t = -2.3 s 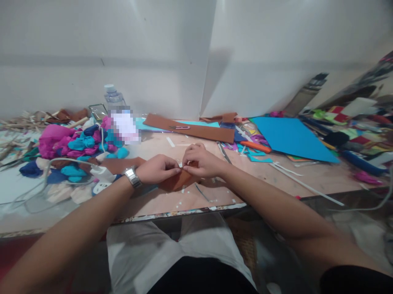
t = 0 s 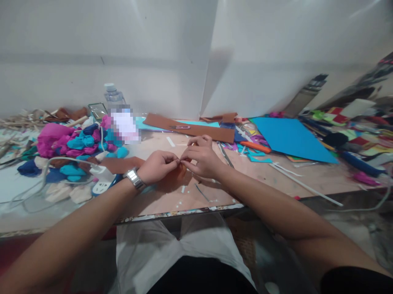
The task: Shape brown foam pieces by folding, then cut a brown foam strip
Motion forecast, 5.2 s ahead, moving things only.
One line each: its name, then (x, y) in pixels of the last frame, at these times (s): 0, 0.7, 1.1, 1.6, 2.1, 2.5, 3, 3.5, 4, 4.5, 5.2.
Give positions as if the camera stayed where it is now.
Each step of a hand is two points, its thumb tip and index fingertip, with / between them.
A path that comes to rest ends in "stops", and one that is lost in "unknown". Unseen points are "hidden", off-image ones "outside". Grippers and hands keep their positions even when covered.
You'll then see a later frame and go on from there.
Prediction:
left hand: (180, 162)/(177, 169) (181, 162)/(179, 168) (181, 162)/(180, 168) (181, 159)/(179, 167) (181, 159)/(178, 167) (179, 162)/(178, 166) (179, 162)/(182, 166) (181, 166)/(181, 168) (180, 171)/(175, 175) (181, 171)/(175, 176) (183, 169)/(177, 176)

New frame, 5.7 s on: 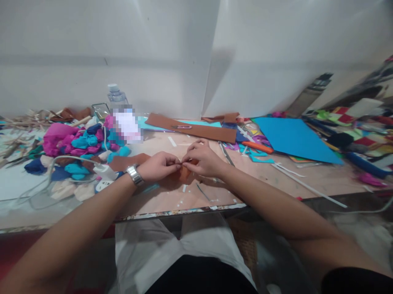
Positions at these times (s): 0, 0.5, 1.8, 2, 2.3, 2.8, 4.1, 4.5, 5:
left hand: (183, 167)/(177, 173) (172, 166)/(177, 172) (180, 165)/(176, 171) (179, 164)/(178, 169) (179, 165)/(178, 170) (181, 163)/(178, 168) stops

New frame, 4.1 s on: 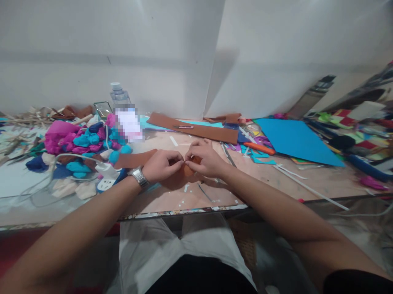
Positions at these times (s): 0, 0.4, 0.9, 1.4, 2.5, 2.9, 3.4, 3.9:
brown foam strip with folded edge: (182, 175) (183, 174) (184, 174) (183, 174) (182, 161) (180, 158) (180, 157) (180, 175)
left hand: (183, 162)/(182, 168) (186, 165)/(184, 169) (184, 164)/(183, 168) (184, 164)/(182, 170) (176, 154)/(176, 157) (173, 149)/(172, 148) (168, 148)/(170, 145) (184, 166)/(182, 171)
right hand: (187, 162)/(188, 163) (186, 160)/(190, 167) (187, 161)/(188, 164) (187, 161)/(188, 164) (196, 149)/(196, 149) (198, 146)/(198, 147) (198, 145)/(198, 146) (187, 160)/(187, 162)

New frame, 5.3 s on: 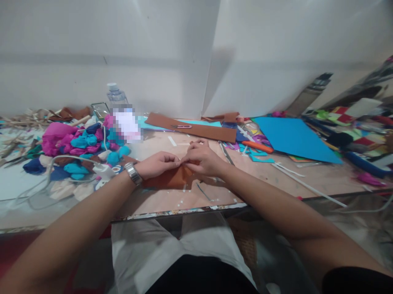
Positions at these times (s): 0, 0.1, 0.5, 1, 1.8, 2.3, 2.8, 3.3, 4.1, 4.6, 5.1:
left hand: (183, 164)/(179, 171) (183, 165)/(178, 170) (184, 165)/(180, 171) (183, 165)/(180, 170) (179, 166)/(180, 169) (181, 164)/(180, 168) (181, 165)/(181, 168) (181, 165)/(180, 169) (173, 162)/(178, 164) (179, 168)/(178, 173) (180, 167)/(178, 173)
right hand: (184, 164)/(181, 164) (184, 163)/(181, 163) (183, 165)/(182, 165) (184, 164)/(184, 164) (185, 163)/(185, 165) (186, 164)/(185, 164) (186, 164)/(186, 165) (186, 164)/(186, 164) (189, 160)/(189, 161) (187, 164)/(186, 165) (185, 166)/(185, 167)

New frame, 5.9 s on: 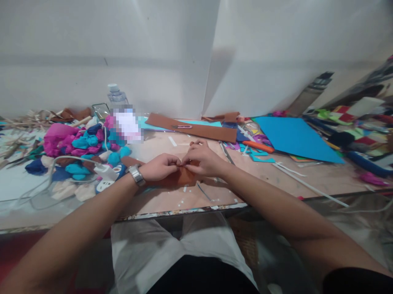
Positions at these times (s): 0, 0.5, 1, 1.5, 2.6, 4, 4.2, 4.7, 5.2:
left hand: (179, 170)/(180, 173) (185, 162)/(178, 171) (184, 164)/(180, 170) (183, 163)/(180, 169) (183, 165)/(182, 168) (182, 167)/(180, 171) (182, 168)/(181, 171) (185, 167)/(183, 172) (186, 167)/(182, 172)

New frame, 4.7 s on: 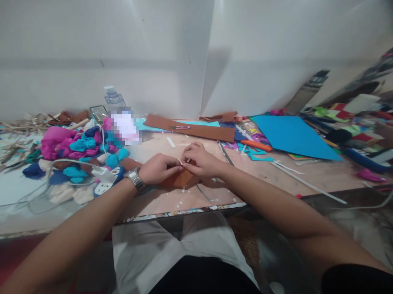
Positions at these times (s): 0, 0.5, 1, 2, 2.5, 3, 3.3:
left hand: (183, 168)/(182, 172) (184, 168)/(180, 173) (182, 165)/(178, 171) (178, 164)/(174, 169) (182, 168)/(176, 175) (181, 169)/(179, 175) (180, 169)/(180, 173)

